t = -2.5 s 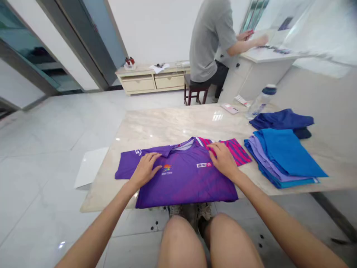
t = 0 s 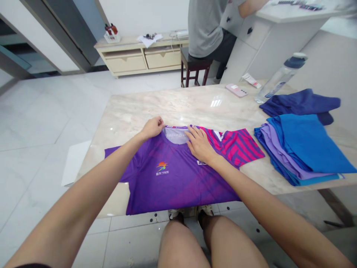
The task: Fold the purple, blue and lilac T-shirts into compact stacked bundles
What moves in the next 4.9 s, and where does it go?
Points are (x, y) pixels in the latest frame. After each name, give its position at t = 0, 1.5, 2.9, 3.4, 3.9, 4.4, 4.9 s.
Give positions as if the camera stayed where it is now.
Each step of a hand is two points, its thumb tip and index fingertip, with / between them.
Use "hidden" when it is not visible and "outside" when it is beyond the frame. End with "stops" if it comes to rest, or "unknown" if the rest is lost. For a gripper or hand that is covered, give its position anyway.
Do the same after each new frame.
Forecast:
left hand: (164, 125)/(163, 125) (161, 152)/(157, 140) (153, 169)/(148, 155) stops
right hand: (187, 142)/(184, 134) (198, 152)/(200, 138) (245, 135)/(247, 136) (253, 139)/(256, 139) (253, 131)/(252, 133) (204, 129)/(206, 132) (189, 156)/(193, 140)

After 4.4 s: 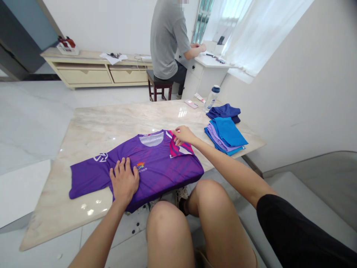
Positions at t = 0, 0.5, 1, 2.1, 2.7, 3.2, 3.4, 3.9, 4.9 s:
purple T-shirt with pink striped sleeve: (156, 165) (157, 167) (158, 167) (161, 168) (158, 165) (159, 167) (161, 173) (161, 169) (161, 148)
left hand: (135, 167)/(128, 158) (134, 167)/(128, 158) (91, 179)/(95, 173) (109, 155)/(105, 155) (126, 151)/(118, 146) (135, 154)/(128, 151) (133, 165)/(130, 163) (121, 151)/(121, 147) (118, 140)/(123, 135)
right hand: (172, 131)/(174, 134) (164, 153)/(165, 142) (193, 147)/(191, 141) (193, 147)/(193, 150) (183, 136)/(183, 131) (176, 143)/(178, 139) (180, 149)/(182, 147) (191, 133)/(187, 134) (188, 124)/(186, 124)

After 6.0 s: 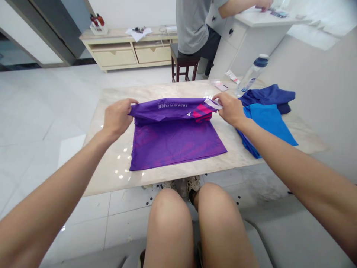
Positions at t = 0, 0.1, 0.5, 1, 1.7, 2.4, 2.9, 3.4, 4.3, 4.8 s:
purple T-shirt with pink striped sleeve: (176, 132) (176, 137) (174, 141) (175, 141) (175, 142) (173, 139) (171, 139) (172, 138) (177, 139) (179, 140)
left hand: (127, 113)/(136, 104) (128, 127)/(139, 119) (129, 163)/(141, 156) (146, 129)/(140, 137) (139, 123)/(137, 126) (139, 153)/(138, 150) (139, 154)/(140, 151) (140, 154)/(139, 150) (152, 147)/(153, 140) (154, 172)/(169, 164)
right hand: (220, 108)/(212, 100) (220, 119)/(210, 111) (226, 148)/(214, 143) (204, 122)/(207, 128) (202, 117)/(206, 121) (211, 133)/(216, 139) (213, 132)/(212, 134) (212, 132)/(216, 133) (213, 140)/(214, 132) (211, 163)/(197, 153)

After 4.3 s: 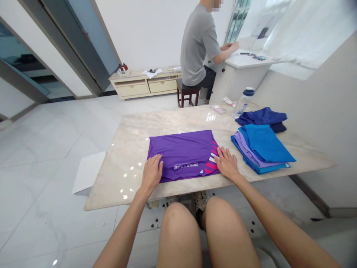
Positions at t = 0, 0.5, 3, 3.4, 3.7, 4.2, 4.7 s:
left hand: (161, 162)/(162, 156) (162, 185)/(176, 178) unknown
right hand: (216, 156)/(217, 148) (216, 177)/(202, 168) outside/(246, 238) outside/(274, 252) (286, 244)/(272, 233) (297, 242)/(291, 244) (292, 242)/(288, 246)

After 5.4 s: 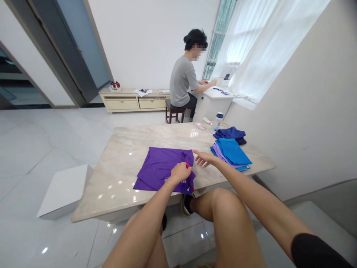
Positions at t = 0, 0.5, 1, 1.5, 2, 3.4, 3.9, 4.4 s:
purple T-shirt with pink striped sleeve: (166, 168) (162, 169) (164, 169) (162, 171) (162, 172) (153, 179) stops
left hand: (189, 167)/(188, 170) (180, 181)/(179, 181) (173, 176)/(172, 178) (151, 174)/(150, 177) (147, 173)/(144, 177) (136, 189)/(133, 188) (141, 172)/(137, 181) (144, 172)/(142, 178)

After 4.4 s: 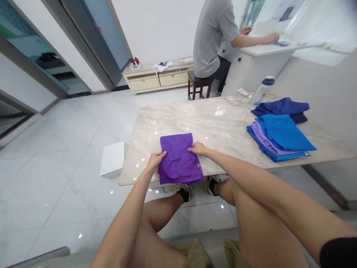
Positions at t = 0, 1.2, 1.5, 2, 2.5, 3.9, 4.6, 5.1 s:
purple T-shirt with pink striped sleeve: (180, 159) (193, 148) (191, 130) (193, 150) (194, 150) (195, 150) (198, 161) (196, 158)
left hand: (169, 151)/(167, 156) (176, 138)/(173, 142) (173, 128)/(174, 130) (169, 158)/(166, 162) (177, 150)/(176, 154) (178, 145)/(178, 145) (181, 156)/(180, 156) (179, 149)/(176, 149)
right hand: (187, 149)/(191, 151) (206, 130)/(210, 126) (210, 120)/(213, 117) (216, 151)/(215, 148) (207, 143)/(208, 141) (205, 140)/(204, 141) (212, 150)/(210, 151) (207, 145)/(208, 145)

